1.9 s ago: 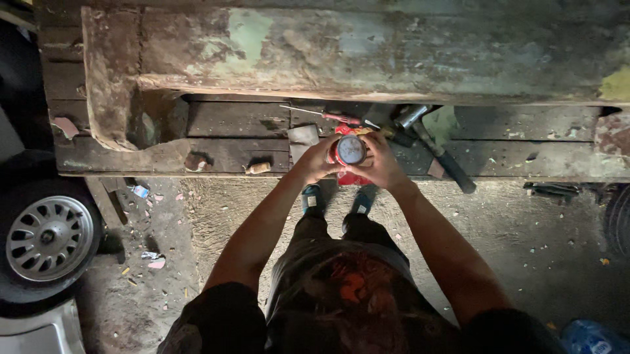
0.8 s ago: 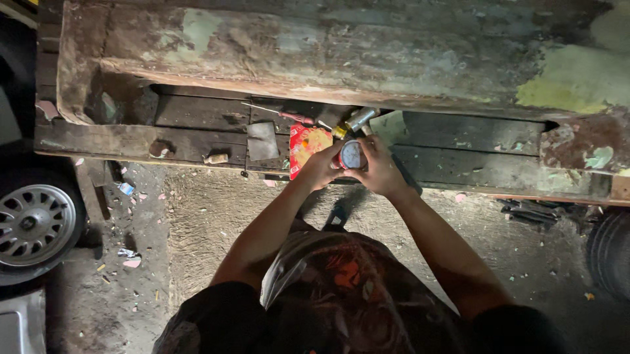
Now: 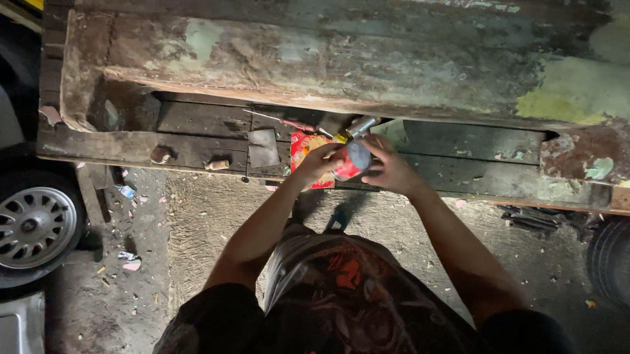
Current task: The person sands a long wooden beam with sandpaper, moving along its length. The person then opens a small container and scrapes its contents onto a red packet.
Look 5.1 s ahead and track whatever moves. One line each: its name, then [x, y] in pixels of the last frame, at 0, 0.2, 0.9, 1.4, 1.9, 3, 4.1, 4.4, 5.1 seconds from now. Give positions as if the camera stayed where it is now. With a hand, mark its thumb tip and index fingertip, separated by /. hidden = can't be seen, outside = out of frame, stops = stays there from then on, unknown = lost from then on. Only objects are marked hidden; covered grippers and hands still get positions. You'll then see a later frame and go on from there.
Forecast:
small red can: [351, 161] [352, 160] [345, 156] [346, 152] [343, 151] [350, 162] [342, 179] [343, 179] [351, 180]
round metal lid: [359, 154] [360, 151] [354, 147] [351, 143] [361, 141] [380, 136] [368, 175] [374, 172] [382, 165]
black-handled hammer: [367, 131] [367, 131] [367, 131] [367, 131] [367, 131] [367, 131] [367, 131] [395, 149] [408, 152]
left hand: [346, 161]/[348, 144] [349, 166]/[347, 146] [345, 152]/[346, 136] [336, 135]/[343, 134] [327, 134]/[337, 130] [350, 185]/[349, 142] [346, 193]/[335, 164] [346, 194]/[336, 163] [354, 194]/[343, 164]
right hand: [360, 183]/[359, 140] [354, 166]/[362, 136] [355, 152]/[359, 136] [359, 143]/[365, 125] [370, 133]/[368, 125] [406, 145]/[390, 130] [357, 200]/[374, 172] [364, 196]/[382, 168] [385, 193]/[405, 172]

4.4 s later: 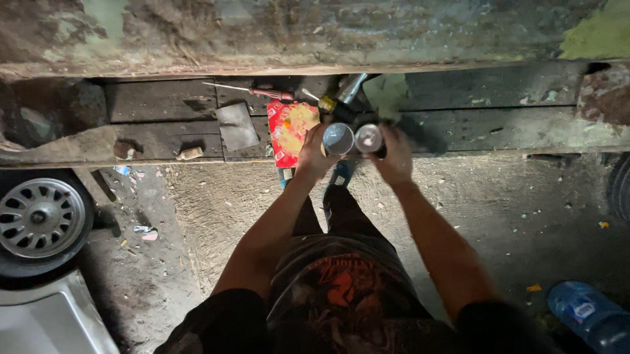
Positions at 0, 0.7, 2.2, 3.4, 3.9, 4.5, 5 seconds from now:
small red can: [337, 141] [346, 140] [340, 132] [314, 127] [314, 135] [317, 137] [314, 131]
small pink spreader: hidden [394, 139] [399, 127] [337, 125] [321, 133] stops
black-handled hammer: [390, 120] [410, 107] stops
left hand: [342, 156]/[326, 122] [351, 155]/[335, 123] [345, 150]/[326, 113] [318, 151]/[308, 100] [313, 157]/[312, 110] [317, 157]/[316, 111] [315, 151]/[309, 107]
right hand: [362, 157]/[380, 123] [386, 150]/[408, 124] [406, 131]/[411, 125] [348, 130]/[350, 122] [321, 131]/[333, 131] [326, 131]/[332, 127] [321, 130]/[325, 123]

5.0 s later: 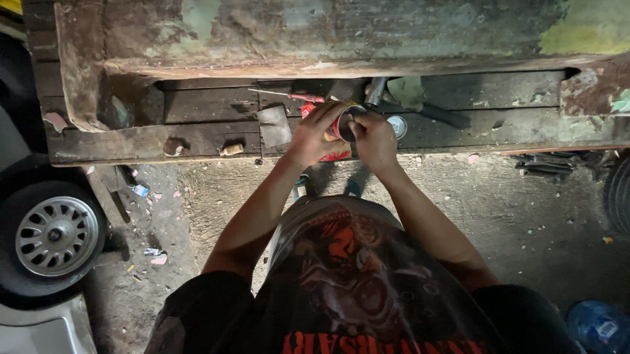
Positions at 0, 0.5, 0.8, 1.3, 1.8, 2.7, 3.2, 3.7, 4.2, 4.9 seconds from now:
small red can: [345, 125] [346, 123] [349, 119] [349, 119] [348, 115] [352, 117] [361, 115] [369, 117] [371, 129] [370, 134]
small pink spreader: [351, 125] [350, 121] [351, 122] [352, 122] [351, 117] [353, 122] [372, 117] [395, 121] [397, 135] [392, 138]
left hand: [344, 144]/[343, 103] [345, 142]/[342, 102] [343, 140]/[342, 100] [344, 140]/[341, 102] [341, 138]/[340, 97] [350, 138]/[343, 98] [358, 137]/[353, 98] [376, 140]/[356, 104] [373, 151]/[360, 121] [369, 159]/[360, 125]
right hand: [351, 124]/[353, 120] [352, 120]/[352, 113] [351, 122]/[349, 111] [350, 123]/[347, 116] [360, 123]/[358, 114] [362, 126]/[364, 118] [381, 119]/[381, 115] [404, 124]/[401, 122] [403, 135]/[403, 136] [397, 139]/[397, 139]

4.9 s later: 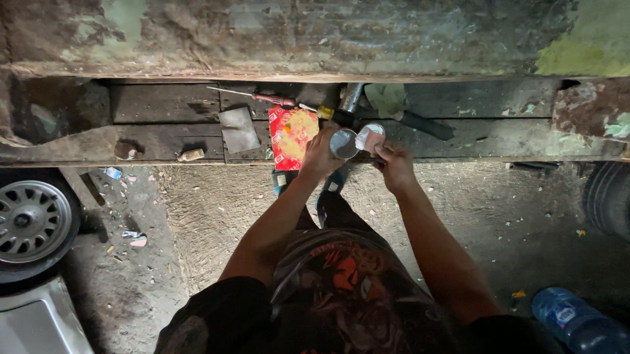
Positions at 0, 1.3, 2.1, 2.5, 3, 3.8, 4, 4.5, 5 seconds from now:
small pink spreader: [371, 142] [325, 161] [318, 148] [313, 149] [314, 148] [320, 148] [325, 136] [319, 123] [314, 104]
flat red packet with yellow smears: [293, 137] [293, 137] [283, 137] [283, 137] [284, 137] [268, 151] [271, 147] [267, 140] [264, 133]
left hand: [347, 161]/[338, 125] [281, 155]/[271, 142] [286, 159]/[277, 137] [285, 156]/[276, 136] [289, 146]/[283, 139] [280, 156]/[282, 142] [283, 148]/[285, 134] [287, 127]/[287, 108] [292, 111]/[292, 93]
right hand: [377, 143]/[377, 143] [329, 169]/[332, 168] [310, 154]/[319, 154] [309, 151]/[317, 147] [308, 152]/[315, 144] [323, 157]/[325, 150] [331, 148]/[335, 140] [328, 134]/[325, 122] [328, 117]/[326, 104]

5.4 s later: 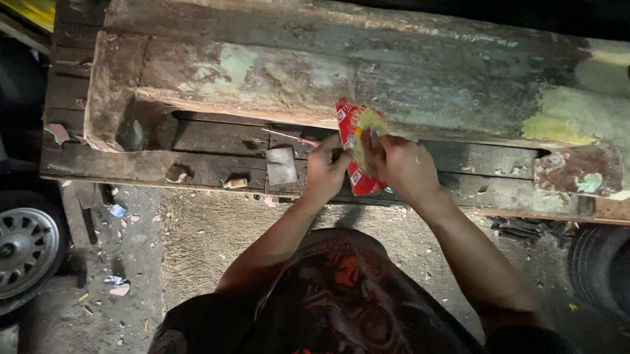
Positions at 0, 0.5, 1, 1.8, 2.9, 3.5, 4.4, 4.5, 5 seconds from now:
small pink spreader: [372, 142] [379, 143] [389, 140] [400, 132] [377, 136] [396, 131] [373, 156] [372, 156] [366, 163]
flat red packet with yellow smears: [362, 146] [365, 148] [360, 142] [368, 153] [371, 159] [368, 154] [352, 145] [352, 145] [345, 145]
left hand: [351, 150]/[353, 143] [351, 155]/[353, 147] [341, 150]/[345, 135] [336, 142]/[340, 135] [350, 153]/[354, 139] [343, 154]/[343, 142] [336, 148]/[327, 139] [334, 148]/[325, 139] [330, 147]/[322, 139]
right hand: [375, 149]/[383, 148] [374, 145]/[386, 145] [388, 143]/[395, 138] [413, 139]/[420, 131] [386, 151]/[385, 133] [405, 140]/[404, 128] [379, 170]/[380, 166] [378, 171]/[377, 167] [378, 187]/[375, 184]

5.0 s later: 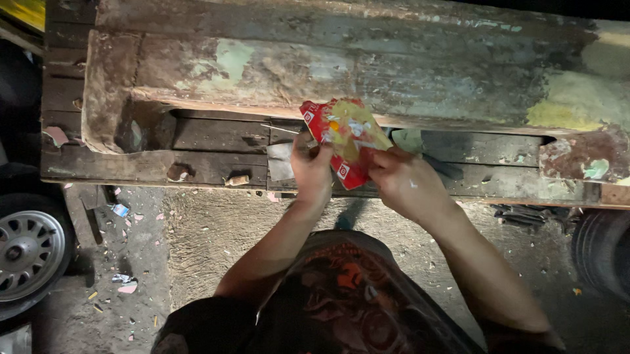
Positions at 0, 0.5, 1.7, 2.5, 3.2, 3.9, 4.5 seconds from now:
small pink spreader: [368, 156] [372, 170] [426, 131] [449, 155] [457, 146] [467, 126] hidden
flat red packet with yellow smears: [346, 139] [349, 138] [377, 137] [390, 136] [380, 122] [393, 140] [390, 134]
left hand: [330, 141]/[322, 133] [326, 138]/[320, 129] [339, 131]/[353, 120] [351, 131]/[365, 119] [340, 118]/[353, 106] [355, 132]/[367, 124] [357, 135]/[370, 122]
right hand: [382, 180]/[378, 178] [383, 193]/[373, 184] [434, 146]/[437, 134] [450, 170]/[449, 157] [464, 161]/[463, 168] [459, 138]/[467, 123] [407, 143]/[425, 123]

